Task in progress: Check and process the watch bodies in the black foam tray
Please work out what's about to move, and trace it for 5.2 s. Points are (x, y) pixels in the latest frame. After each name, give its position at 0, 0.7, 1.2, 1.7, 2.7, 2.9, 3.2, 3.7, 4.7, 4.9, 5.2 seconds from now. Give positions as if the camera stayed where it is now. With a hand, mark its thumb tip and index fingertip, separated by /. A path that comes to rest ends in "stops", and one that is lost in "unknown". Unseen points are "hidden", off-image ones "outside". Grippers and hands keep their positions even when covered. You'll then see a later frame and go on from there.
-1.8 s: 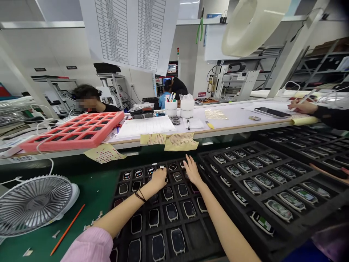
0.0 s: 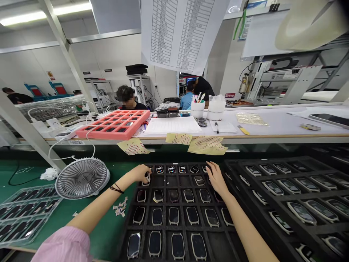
stack of silver watch bodies: (146, 178) (155, 190) (157, 197) (158, 204) (159, 207) (159, 209) (155, 222) (158, 222) (160, 205) (159, 207) (163, 205)
left hand: (145, 183)/(151, 176) (154, 193)/(158, 177) (150, 217)/(158, 195) (125, 202)/(127, 204) (140, 216)/(147, 218) (142, 219)/(151, 222) (146, 234)/(146, 226) (122, 205)/(122, 205) (149, 202)/(150, 203) (150, 202)/(155, 202) (154, 223)/(159, 198)
right hand: (208, 168)/(205, 162) (157, 191)/(159, 178) (146, 203)/(148, 195) (159, 193)/(153, 195) (160, 193)/(149, 196) (158, 196)/(147, 199) (152, 209)/(143, 215) (155, 207)/(148, 204) (162, 196)/(164, 185) (159, 199)/(163, 186) (164, 198)/(168, 186)

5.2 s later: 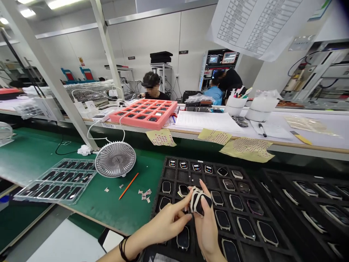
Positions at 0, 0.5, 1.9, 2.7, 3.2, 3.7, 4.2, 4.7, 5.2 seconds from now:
stack of silver watch bodies: (199, 202) (192, 204) (198, 202) (195, 200) (197, 200) (191, 213) (189, 226) (206, 206) (215, 184)
left hand: (190, 217)/(192, 193) (149, 196)/(148, 198) (189, 197)/(193, 192) (173, 194)/(178, 188) (151, 190)/(149, 193) (185, 213)/(188, 218) (190, 223)/(194, 226) (205, 208)/(202, 194) (209, 188)/(218, 178)
right hand: (202, 195)/(202, 182) (194, 193)/(190, 183) unknown

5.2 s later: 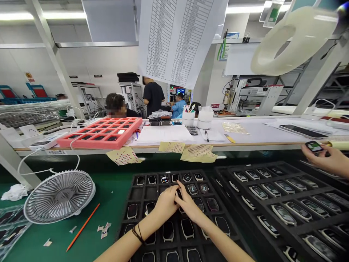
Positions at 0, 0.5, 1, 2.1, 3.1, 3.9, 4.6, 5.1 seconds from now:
stack of silver watch bodies: (178, 195) (182, 196) (183, 198) (207, 178) (213, 176) stops
left hand: (174, 201)/(181, 188) (184, 201)/(186, 186) (189, 208)/(189, 188) (184, 175)/(188, 176) (195, 180)/(205, 180) (183, 189)/(195, 188) (181, 178)/(191, 176) (184, 188)/(195, 186)
right hand: (173, 195)/(174, 181) (181, 188)/(177, 190) (182, 194)/(179, 193) (206, 171)/(204, 172) (211, 171)/(211, 171) stops

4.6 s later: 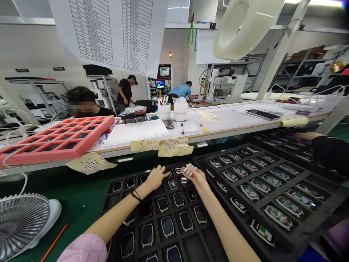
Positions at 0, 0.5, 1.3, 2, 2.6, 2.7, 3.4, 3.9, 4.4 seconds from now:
stack of silver watch bodies: (189, 171) (188, 171) (188, 173) (180, 181) (167, 184) (156, 187) (144, 193) hidden hidden
left hand: (161, 176)/(171, 172) (164, 186)/(175, 182) (153, 181)/(164, 177) (159, 176)/(168, 171) (121, 192)/(135, 181) (116, 195)/(129, 183) (145, 201)/(147, 185) (135, 203)/(139, 189) (109, 225)/(116, 216)
right hand: (187, 166)/(187, 166) (186, 167)/(186, 167) (187, 168)/(186, 167) (178, 177)/(180, 175) (164, 181)/(165, 179) (153, 185)/(154, 183) (144, 185)/(142, 186) (152, 184)/(151, 173) (150, 191)/(147, 180)

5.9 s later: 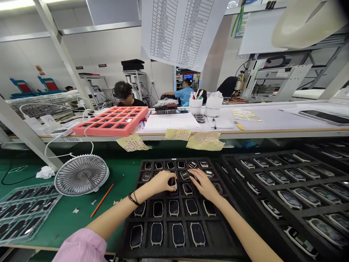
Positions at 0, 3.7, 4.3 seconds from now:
stack of silver and purple watch bodies: (172, 183) (174, 186) (190, 186)
left hand: (174, 189)/(177, 179) (176, 197)/(179, 183) (189, 194)/(192, 185)

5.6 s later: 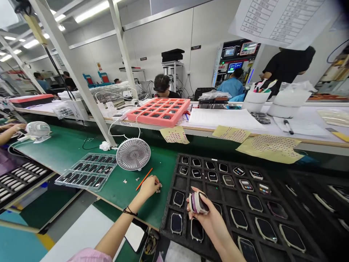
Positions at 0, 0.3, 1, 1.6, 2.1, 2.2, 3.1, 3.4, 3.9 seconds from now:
left hand: (159, 185)/(159, 185) (159, 183)/(160, 184) (189, 187)/(189, 191) (190, 197)/(193, 198) (160, 192)/(160, 192) (157, 194)/(159, 193) (183, 199)/(182, 197) (186, 198)/(189, 198) (186, 201)/(192, 197)
right hand: (200, 193)/(192, 187) (201, 193)/(193, 187) (204, 201)/(203, 187) (203, 208)/(200, 191) (199, 198)/(198, 184) (200, 197)/(198, 184) (197, 199)/(197, 185) (197, 202)/(198, 188) (196, 205)/(201, 191)

